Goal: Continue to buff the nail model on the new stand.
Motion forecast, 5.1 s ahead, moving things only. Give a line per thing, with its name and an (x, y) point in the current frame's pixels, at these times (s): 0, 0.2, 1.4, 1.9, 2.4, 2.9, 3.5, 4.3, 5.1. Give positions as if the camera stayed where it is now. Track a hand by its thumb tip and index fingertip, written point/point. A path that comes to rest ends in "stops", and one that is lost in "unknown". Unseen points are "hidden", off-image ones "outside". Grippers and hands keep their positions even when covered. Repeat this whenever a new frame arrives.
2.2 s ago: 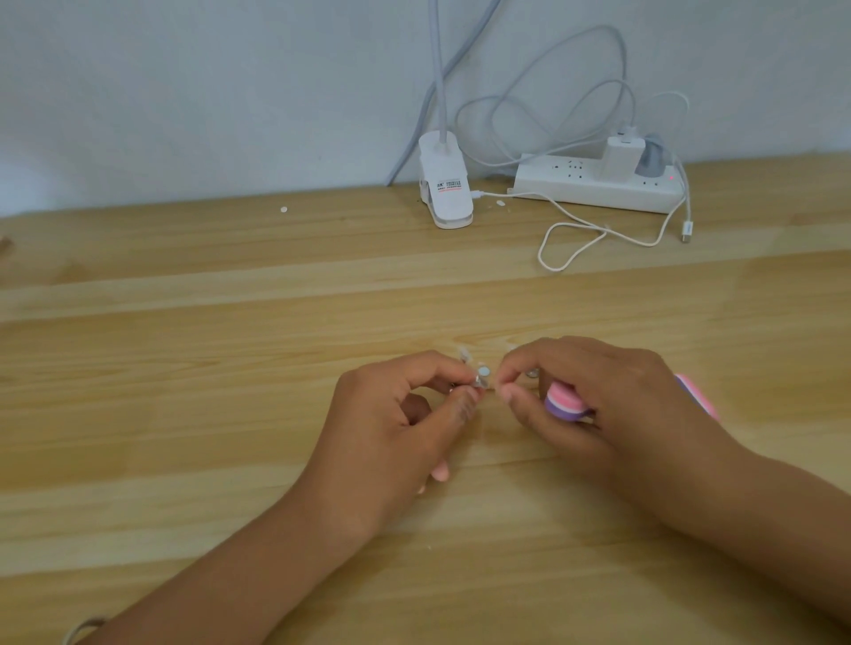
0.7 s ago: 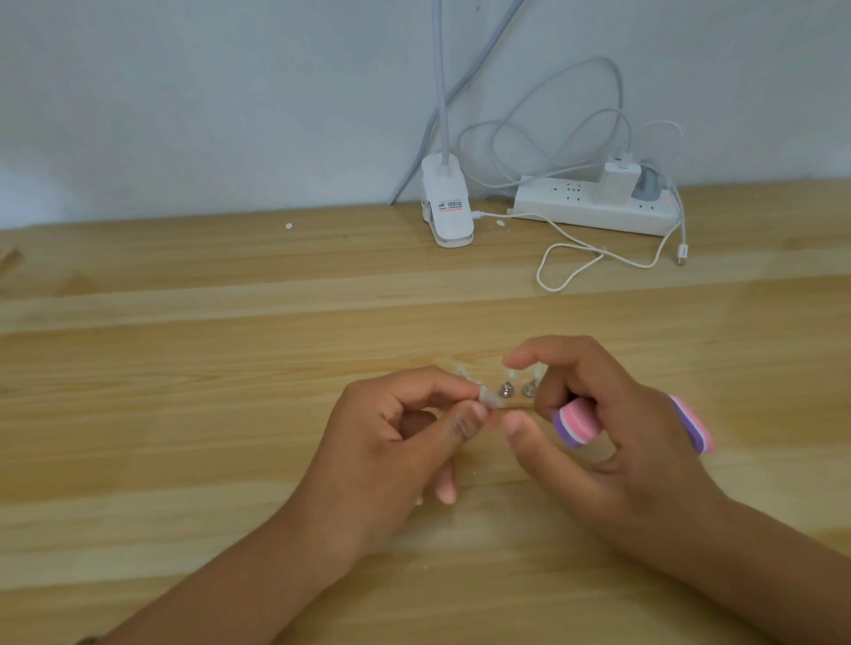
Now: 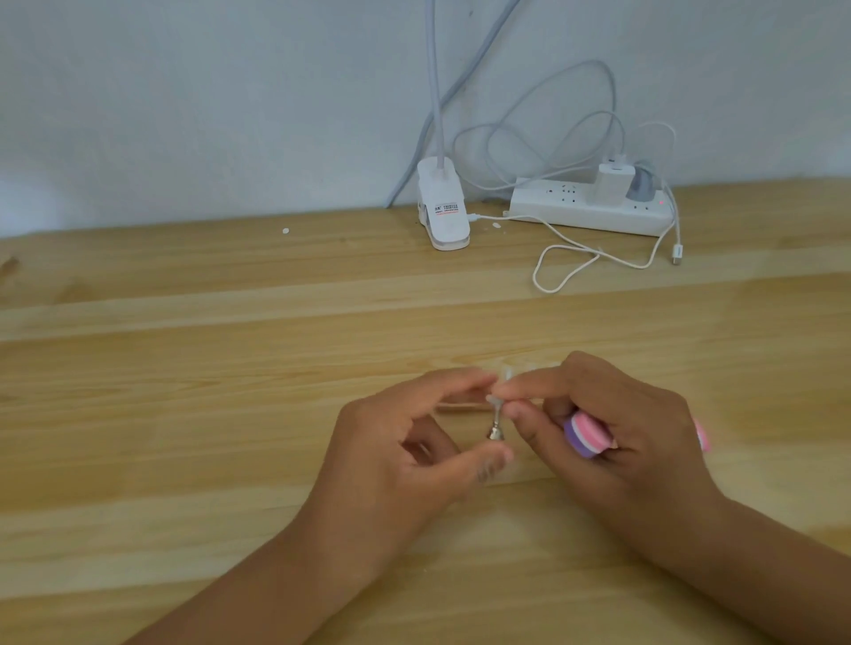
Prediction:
pink and purple nail buffer: (589, 432) (589, 432) (504, 412) (508, 416) (535, 377) (499, 408) (490, 421) (489, 426) (535, 349)
metal nail stand with clear tip: (495, 423) (494, 427) (486, 435) (491, 436) (492, 413) hidden hidden hidden (483, 380)
left hand: (518, 459)/(513, 384) (515, 448)/(511, 387) (495, 442)/(491, 407) (503, 444)/(501, 402) (501, 429)/(523, 380) (489, 418)/(513, 438) (494, 422)/(504, 462) (485, 425)/(509, 456) (493, 383)/(503, 381)
right hand: (511, 400)/(502, 394) (509, 408)/(497, 397) (521, 397)/(495, 367) (527, 399)/(506, 364) (549, 380)/(548, 361) (518, 398)/(501, 386) (526, 397)/(491, 392) (523, 396)/(493, 396) (548, 357)/(538, 331)

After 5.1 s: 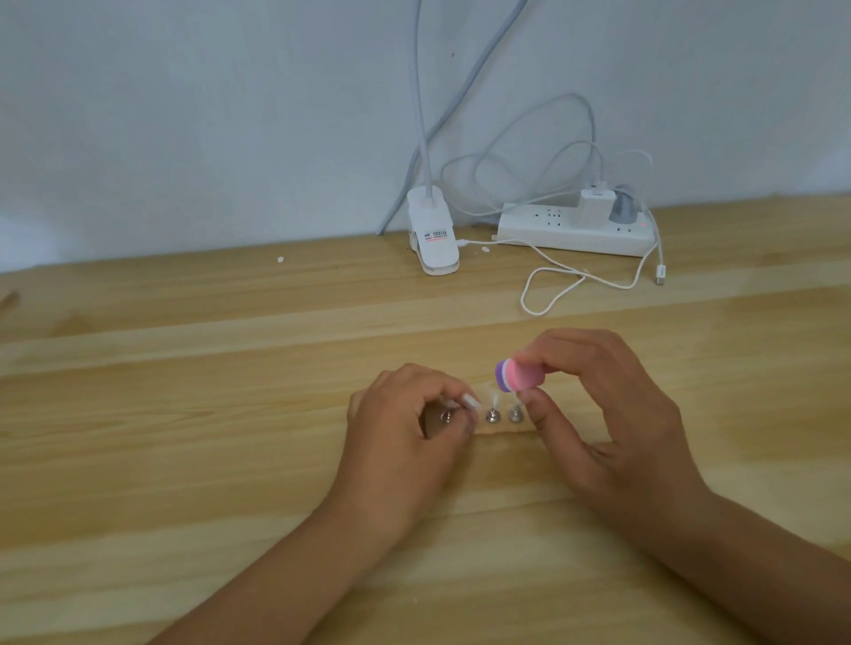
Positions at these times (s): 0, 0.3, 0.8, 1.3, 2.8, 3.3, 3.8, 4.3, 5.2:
pink and purple nail buffer: (520, 375) (521, 374) (505, 394) (505, 393) (466, 449) (466, 450) (469, 448) (480, 433) (474, 412)
metal nail stand with clear tip: (469, 407) (466, 414) (418, 450) stops
metal nail stand: (493, 414) (493, 414) (449, 444) (457, 446) hidden hidden hidden (446, 421) (446, 417)
clear false nail tip: (493, 398) (493, 398) (449, 431) (461, 439) hidden hidden hidden (455, 412) (454, 405)
wooden nail stand base: (495, 422) (492, 425) (451, 453) (446, 459) stops
left hand: (480, 410)/(490, 407) (482, 420)/(477, 396) (465, 459)/(456, 444) (468, 451)/(467, 444) (461, 426)/(486, 428) (466, 426)/(484, 435) (468, 424)/(480, 422) (459, 426)/(475, 421) (449, 418)/(480, 420)
right hand: (533, 383)/(522, 358) (534, 383)/(521, 358) (519, 405)/(498, 381) (518, 404)/(499, 382) (501, 429)/(465, 422) (503, 429)/(465, 422) (501, 428)/(468, 418) (500, 423)/(477, 405) (495, 406)/(477, 402)

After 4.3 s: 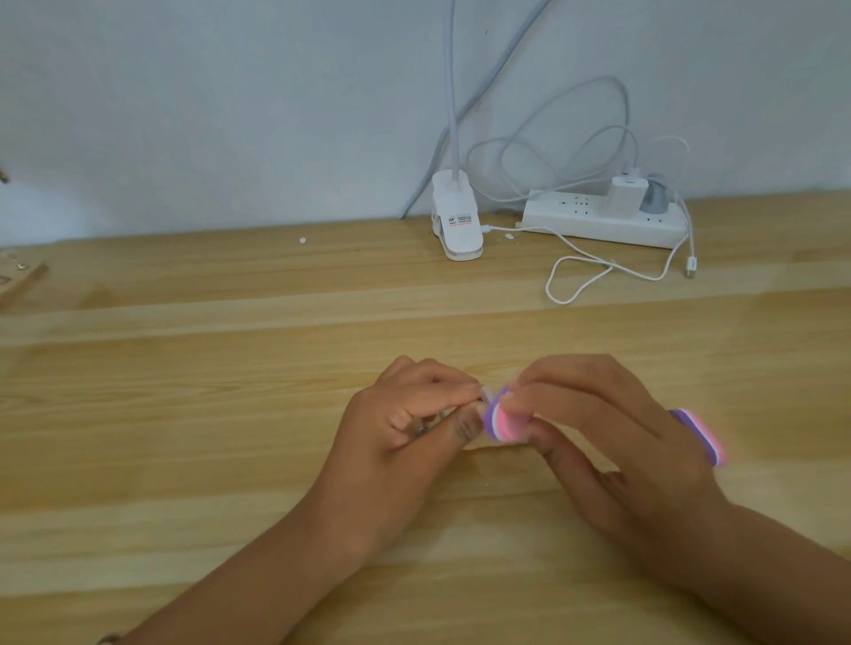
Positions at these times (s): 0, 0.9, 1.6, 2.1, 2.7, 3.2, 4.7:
pink and purple nail buffer: (508, 416) (502, 395) (514, 380) (535, 363) (596, 466) (596, 432) (589, 410)
metal nail stand: (476, 402) (476, 398) (469, 401) (467, 388) (461, 380) (477, 391) (498, 409)
clear false nail tip: (485, 394) (484, 387) (477, 394) (527, 450) hidden hidden (506, 406)
left hand: (489, 407)/(505, 404) (478, 399)/(510, 403) (478, 398)/(504, 422) (466, 395)/(494, 415) (460, 389)/(483, 393) (472, 394)/(490, 388) (511, 414)/(518, 408)
right hand: (529, 408)/(507, 388) (524, 390)/(506, 385) (535, 378)/(517, 369) (543, 377)/(532, 352) (541, 477)/(536, 493) (526, 442)/(530, 442) (491, 401)/(511, 412)

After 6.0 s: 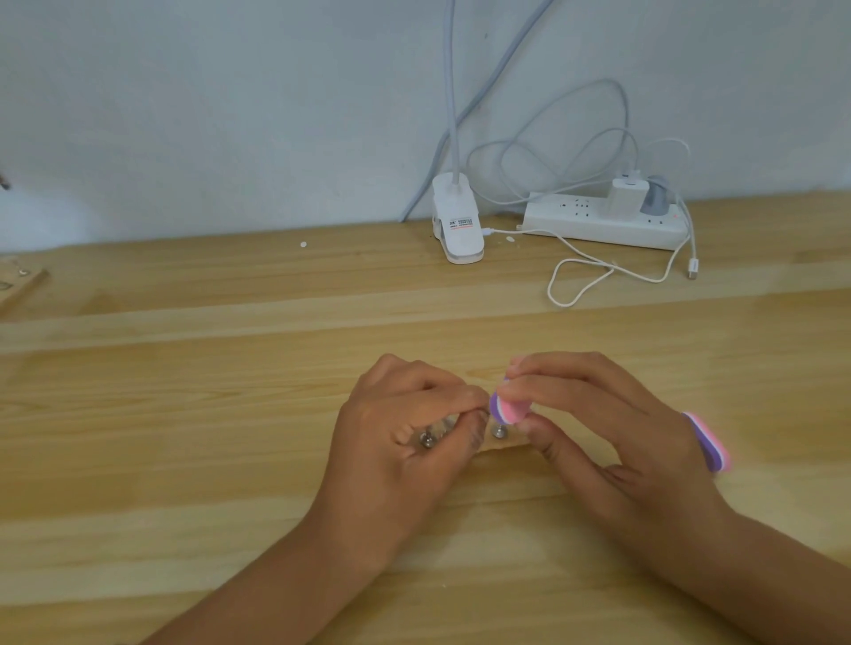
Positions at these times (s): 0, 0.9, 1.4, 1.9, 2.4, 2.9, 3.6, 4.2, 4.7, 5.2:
pink and purple nail buffer: (512, 404) (536, 373) (558, 423) (583, 419) (588, 399) (585, 405) (582, 404) (595, 450) (584, 440) (573, 417)
metal nail stand: hidden (478, 406) (493, 413) (493, 407) (504, 414) (499, 419) (499, 426) hidden hidden (503, 418)
clear false nail tip: hidden (489, 407) (500, 413) (505, 412) (516, 411) (511, 417) (509, 424) (504, 431) (503, 425) (510, 417)
left hand: (486, 408)/(502, 406) (481, 407)/(495, 398) (497, 410)/(508, 407) (497, 407)/(512, 405) (502, 411)/(522, 412) (497, 408)/(519, 416) (500, 415)/(524, 415) (499, 418)/(517, 423) (501, 415)/(515, 420) (507, 411)/(511, 423)
right hand: (526, 410)/(505, 387) (545, 383)/(531, 352) (514, 417)/(515, 388) (523, 412)/(513, 412) (527, 420)/(527, 425) (516, 426)/(520, 430) (521, 428)/(525, 407) (527, 416)/(507, 410) (522, 409)/(504, 401) (530, 421)/(514, 400)

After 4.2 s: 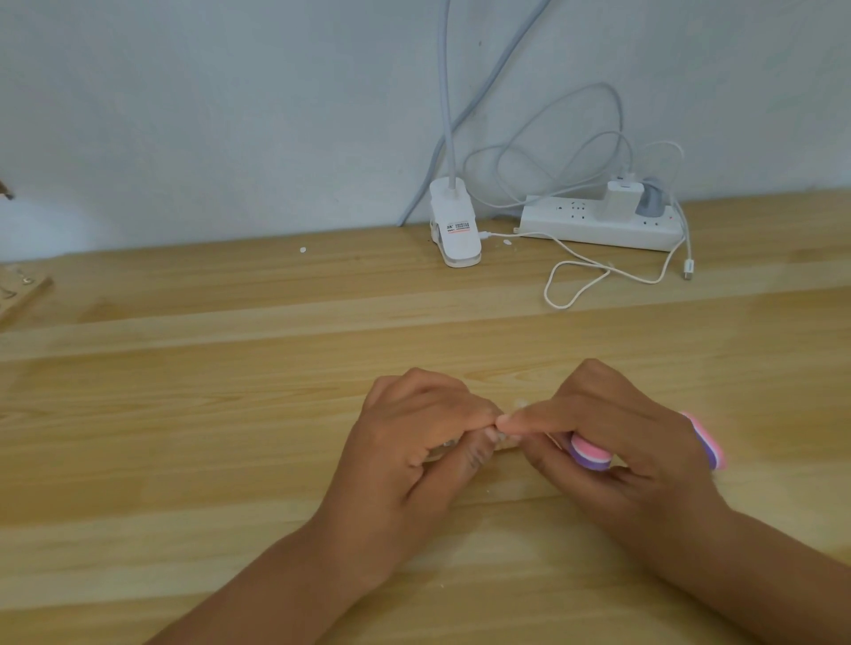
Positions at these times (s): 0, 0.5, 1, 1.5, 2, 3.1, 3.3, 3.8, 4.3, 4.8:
pink and purple nail buffer: (589, 451) (578, 440) (568, 418) (567, 438) (582, 399) (499, 422) (499, 423) (492, 432) stops
left hand: (495, 420)/(512, 425) (496, 417)/(510, 422) (502, 413)/(506, 424) (497, 418)/(503, 432) (502, 420)/(506, 411) (498, 416)/(499, 413) (503, 419)/(504, 418) (501, 418)/(502, 402) (493, 417)/(498, 402) (491, 420)/(499, 413)
right hand: (522, 417)/(502, 412) (517, 411)/(500, 403) (525, 423)/(510, 402) (515, 411)/(507, 410) (589, 429)/(559, 399) (514, 422)/(502, 385) (522, 421)/(503, 387) (516, 429)/(497, 394) (517, 431)/(496, 404) (519, 419)/(492, 406)

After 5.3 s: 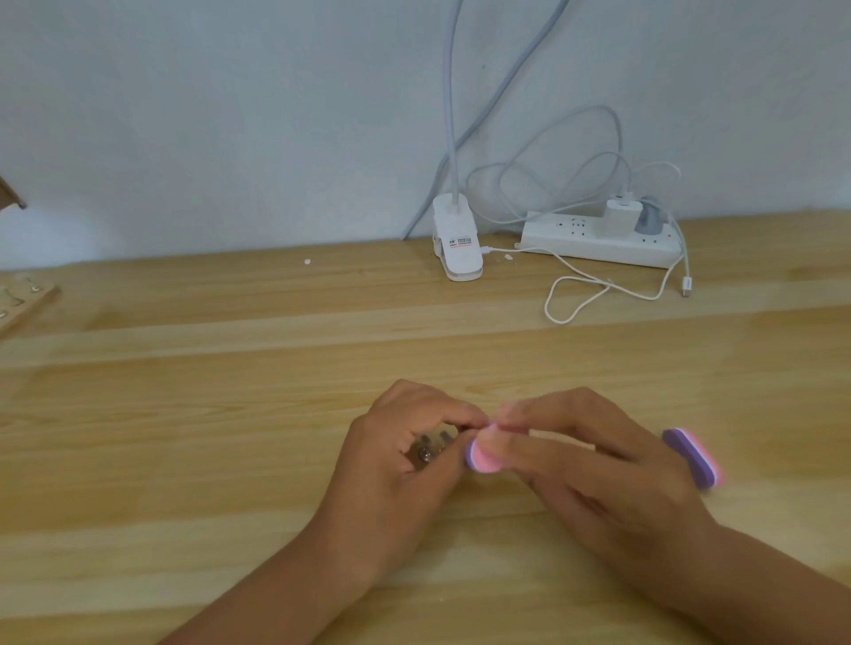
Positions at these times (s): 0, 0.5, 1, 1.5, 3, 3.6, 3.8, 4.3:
pink and purple nail buffer: (488, 451) (504, 417) (504, 425) (502, 432) (579, 451) (595, 462) (600, 482) (610, 473)
metal nail stand: hidden hidden hidden hidden (493, 429) (495, 441) (497, 444) (514, 441)
clear false nail tip: hidden hidden hidden hidden (499, 427) (501, 442) (501, 445) (515, 435)
left hand: (493, 435)/(500, 433) (492, 433)/(505, 412) (491, 437)/(501, 427) (488, 435)/(500, 423) (499, 430)/(513, 433) (490, 428)/(505, 449) (495, 434)/(510, 450) (528, 453)/(525, 446)
right hand: (514, 440)/(494, 421) (526, 423)/(507, 392) (521, 423)/(506, 398) (522, 428)/(501, 411) (519, 433)/(505, 413) (517, 444)/(502, 435) (519, 444)/(509, 438) (525, 430)/(520, 420)

